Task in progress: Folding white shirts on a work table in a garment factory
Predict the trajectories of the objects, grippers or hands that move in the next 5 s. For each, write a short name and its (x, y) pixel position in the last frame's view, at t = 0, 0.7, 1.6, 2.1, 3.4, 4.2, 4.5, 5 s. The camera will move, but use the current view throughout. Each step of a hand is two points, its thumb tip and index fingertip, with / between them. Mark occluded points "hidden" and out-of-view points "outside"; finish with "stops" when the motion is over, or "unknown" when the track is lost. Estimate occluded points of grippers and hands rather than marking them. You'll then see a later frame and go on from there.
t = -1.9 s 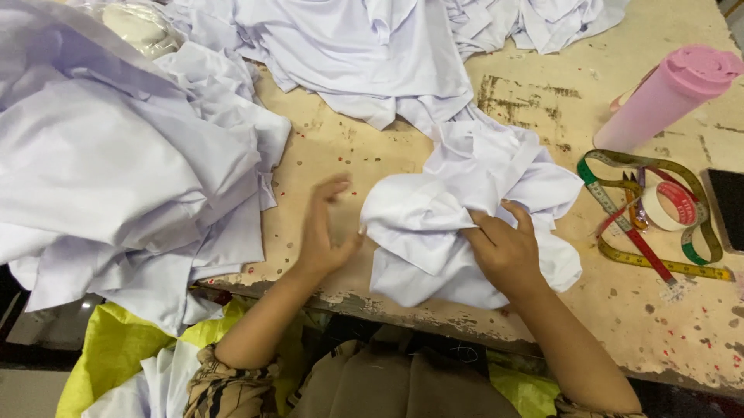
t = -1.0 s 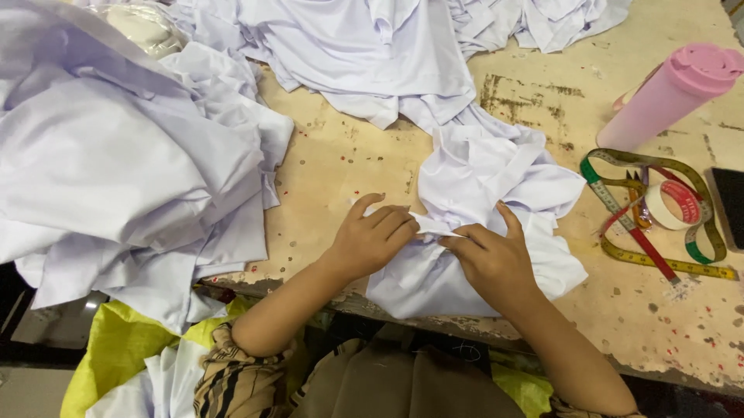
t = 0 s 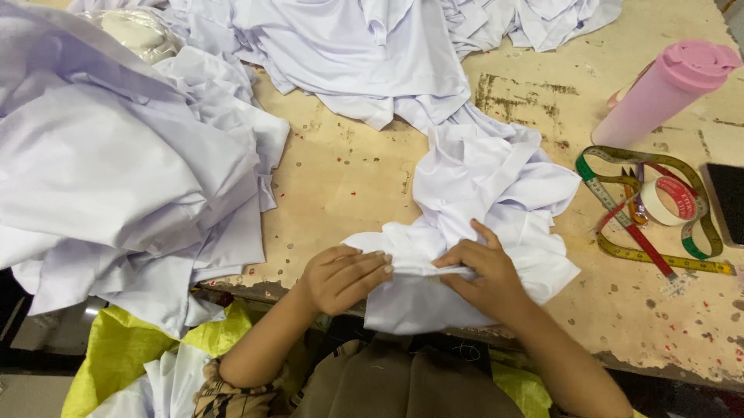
white short-sleeved shirt: (471, 232) (433, 213) (416, 231) (422, 228) (388, 224) (397, 244) (409, 241) (403, 242)
left hand: (384, 277)/(393, 273) (326, 241)/(327, 239) (332, 154)/(328, 154) (328, 165)/(326, 166) (307, 134)/(315, 122) (365, 163)/(364, 165) stops
right hand: (435, 271)/(437, 264) (518, 182)/(525, 176) (451, 240)/(456, 196) (454, 212)/(457, 171) (486, 210)/(493, 204) (536, 156)/(527, 133) (467, 192)/(466, 161) (463, 195)/(464, 175)

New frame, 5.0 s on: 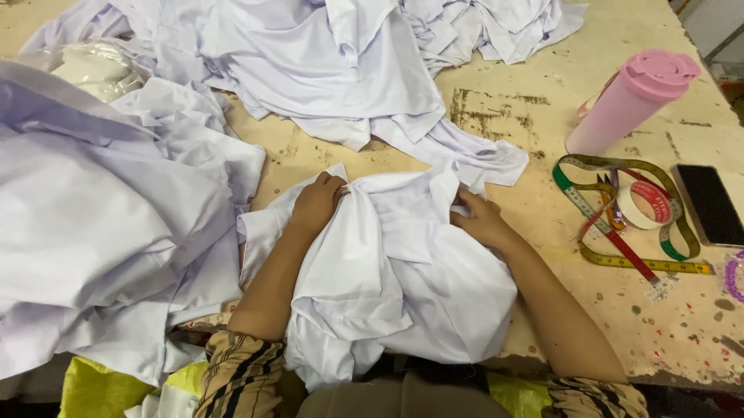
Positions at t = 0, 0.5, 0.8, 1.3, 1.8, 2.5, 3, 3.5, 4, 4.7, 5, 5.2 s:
left hand: (345, 190)/(341, 190) (346, 188)/(343, 191) (342, 186)/(340, 189) (338, 186)/(337, 176) (339, 182)/(336, 177) (337, 178)/(335, 172) (341, 189)/(340, 183) stops
right hand: (447, 216)/(447, 196) (534, 200)/(532, 178) (439, 184)/(456, 158) (379, 326)/(340, 293) (486, 189)/(485, 177) (453, 150)/(472, 140) (485, 173)/(480, 209) (474, 176)/(457, 188) (537, 167)/(543, 135) (472, 175)/(485, 197) (462, 164)/(467, 170) (467, 172)/(481, 155)

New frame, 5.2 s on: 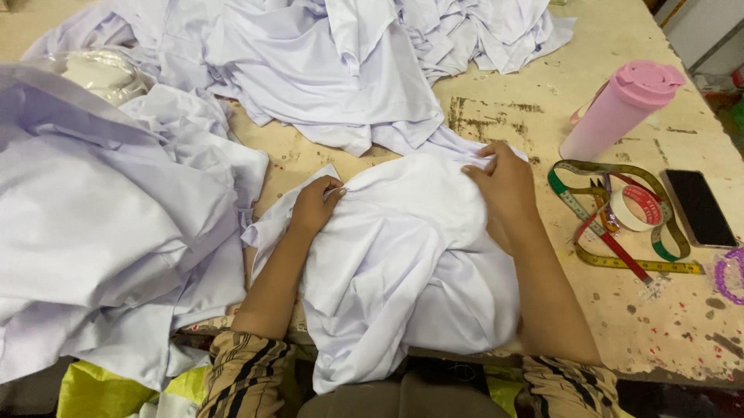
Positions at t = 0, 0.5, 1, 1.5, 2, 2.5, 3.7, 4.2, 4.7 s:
white short-sleeved shirt: (398, 261) (392, 264) (395, 258) (396, 258) (395, 249) (406, 144) (393, 224) (372, 208) (379, 212)
left hand: (341, 191)/(341, 186) (340, 191)/(340, 186) (338, 188)/(338, 184) (339, 189)/(339, 185) (320, 167)/(318, 161) (281, 84)/(289, 82) (341, 179)/(343, 169) (336, 170)/(334, 159) (332, 172)/(329, 161)
right hand: (466, 171)/(479, 155) (439, 183)/(426, 169) (487, 195)/(471, 169) (460, 164)/(460, 151) (476, 162)/(486, 150) (538, 103)/(548, 86) (483, 208)/(488, 192) (344, 354)/(328, 329) (419, 270)/(416, 268)

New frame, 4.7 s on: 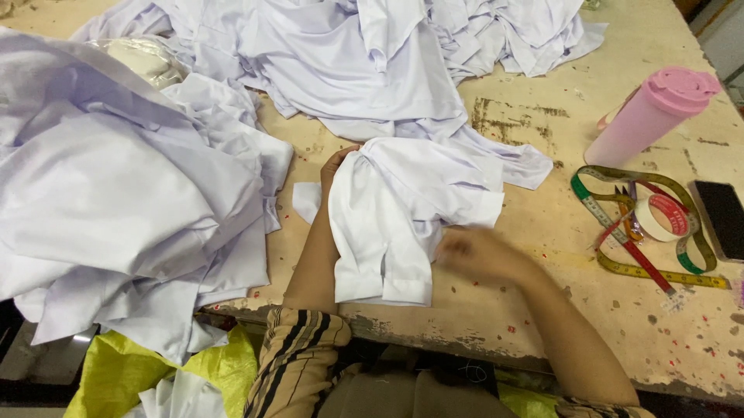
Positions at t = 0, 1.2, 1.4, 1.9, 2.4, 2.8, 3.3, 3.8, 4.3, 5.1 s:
white short-sleeved shirt: (401, 207) (402, 204) (418, 206) (420, 213) (418, 217) (417, 212) (423, 205) (421, 205) (425, 205) (451, 225)
left hand: (358, 165)/(356, 154) (356, 159)/(352, 145) (362, 160)/(363, 149) (371, 166)/(377, 155) (372, 164)/(376, 153) (369, 165)/(374, 153) (372, 164)/(374, 154) (372, 165)/(375, 155) (419, 195)/(418, 172) (265, 170)/(270, 149)
right hand: (441, 263)/(438, 262) (354, 253)/(357, 270) (487, 211)/(534, 175) (494, 217)/(498, 208) (525, 184)/(523, 167) (516, 226)/(524, 183) (527, 175)/(522, 166) (503, 188)/(516, 158) (491, 183)/(510, 147) (675, 190)/(685, 162)

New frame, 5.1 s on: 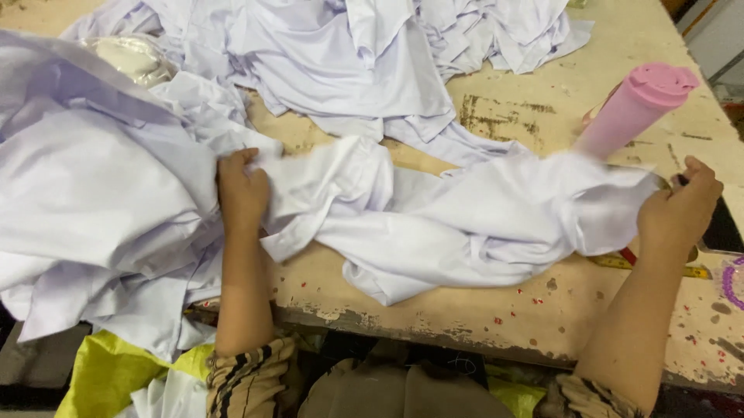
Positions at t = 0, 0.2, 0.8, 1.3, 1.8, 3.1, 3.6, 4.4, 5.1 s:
white short-sleeved shirt: (442, 226) (439, 230) (443, 157) (448, 194) (433, 193) (410, 209) (237, 68) (98, 209) (120, 209)
left hand: (255, 172)/(260, 151) (345, 188)/(317, 151) (365, 190)/(354, 143) (322, 153)/(307, 125) (360, 217)/(341, 167) (392, 216)/(387, 197) (132, 75)/(157, 67) outside outside
right hand: (662, 190)/(672, 163) (522, 220)/(542, 167) (490, 227)/(497, 189) (574, 151)/(598, 123) (480, 189)/(484, 174) (431, 200)/(435, 171) (436, 178)/(441, 165) (100, 198)/(69, 159) (229, 155)/(226, 148)

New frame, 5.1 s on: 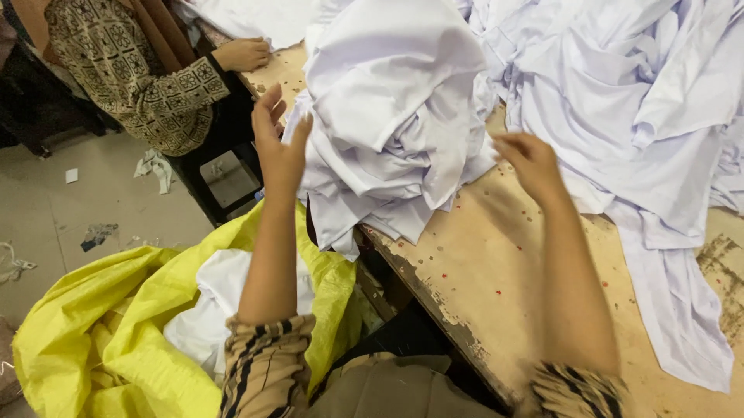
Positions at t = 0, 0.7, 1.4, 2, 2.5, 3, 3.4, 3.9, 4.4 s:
bunch of loose white shirts: (628, 134) (655, 181) (645, 174) (631, 236) (572, 241) (617, 223) (626, 231) (674, 236) (684, 194)
left hand: (305, 116)/(280, 89) (535, 254)/(548, 241) (540, 236)/(549, 222) (547, 249)/(560, 214) (550, 241)/(553, 195) (550, 234)/(550, 200) (553, 230)/(549, 199) (569, 241)/(593, 200) (548, 235)/(565, 208)
right hand: (495, 143)/(493, 137) (695, 356)/(694, 347) (614, 174)/(672, 136) (592, 204)/(597, 203) (624, 142)/(632, 132) (620, 165)/(628, 172) (645, 202)/(712, 164) outside outside

